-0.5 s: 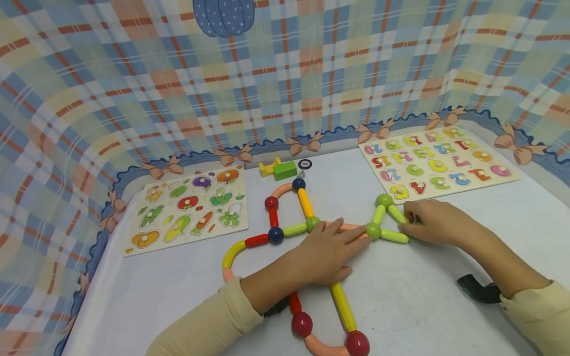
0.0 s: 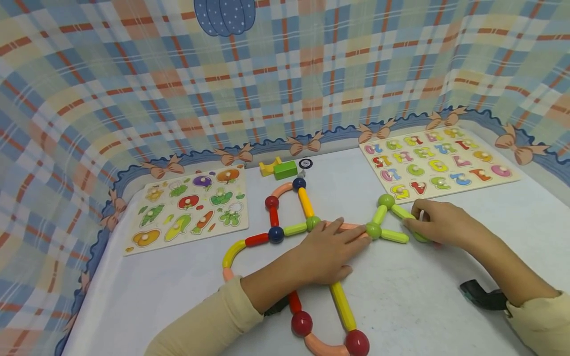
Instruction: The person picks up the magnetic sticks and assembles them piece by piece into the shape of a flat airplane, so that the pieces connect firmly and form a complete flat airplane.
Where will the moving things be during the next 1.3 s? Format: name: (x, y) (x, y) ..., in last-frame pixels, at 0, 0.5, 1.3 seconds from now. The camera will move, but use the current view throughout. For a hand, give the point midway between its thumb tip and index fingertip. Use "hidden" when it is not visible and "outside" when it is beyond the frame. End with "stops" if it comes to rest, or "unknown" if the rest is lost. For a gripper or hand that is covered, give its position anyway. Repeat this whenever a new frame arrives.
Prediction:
right hand: (408, 222) (401, 242) (402, 234)

